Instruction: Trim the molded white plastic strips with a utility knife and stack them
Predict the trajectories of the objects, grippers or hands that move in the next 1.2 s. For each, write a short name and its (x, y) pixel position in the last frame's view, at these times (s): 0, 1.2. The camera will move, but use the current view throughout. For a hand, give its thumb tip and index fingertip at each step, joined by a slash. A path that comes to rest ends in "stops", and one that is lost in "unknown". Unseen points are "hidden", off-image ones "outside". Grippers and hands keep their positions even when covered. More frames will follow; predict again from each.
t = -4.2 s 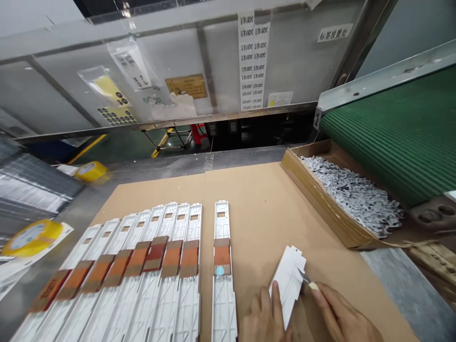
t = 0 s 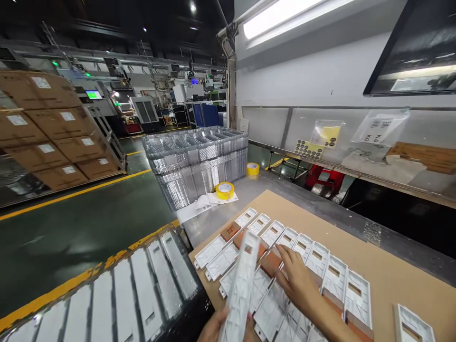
right hand: (278, 271)/(275, 249) (269, 249)/(272, 252)

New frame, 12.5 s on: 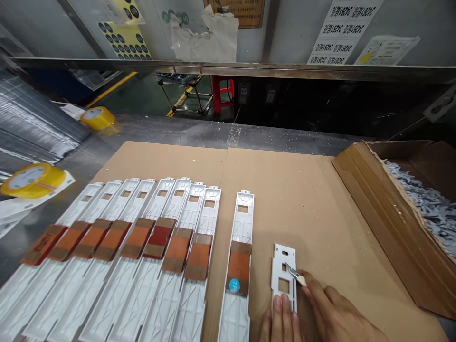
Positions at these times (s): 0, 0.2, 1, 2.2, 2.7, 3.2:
utility knife: hidden (297, 277) (298, 275) hidden hidden (337, 299)
white plastic strip with several cutouts: hidden (283, 289) (284, 293) outside outside (297, 297)

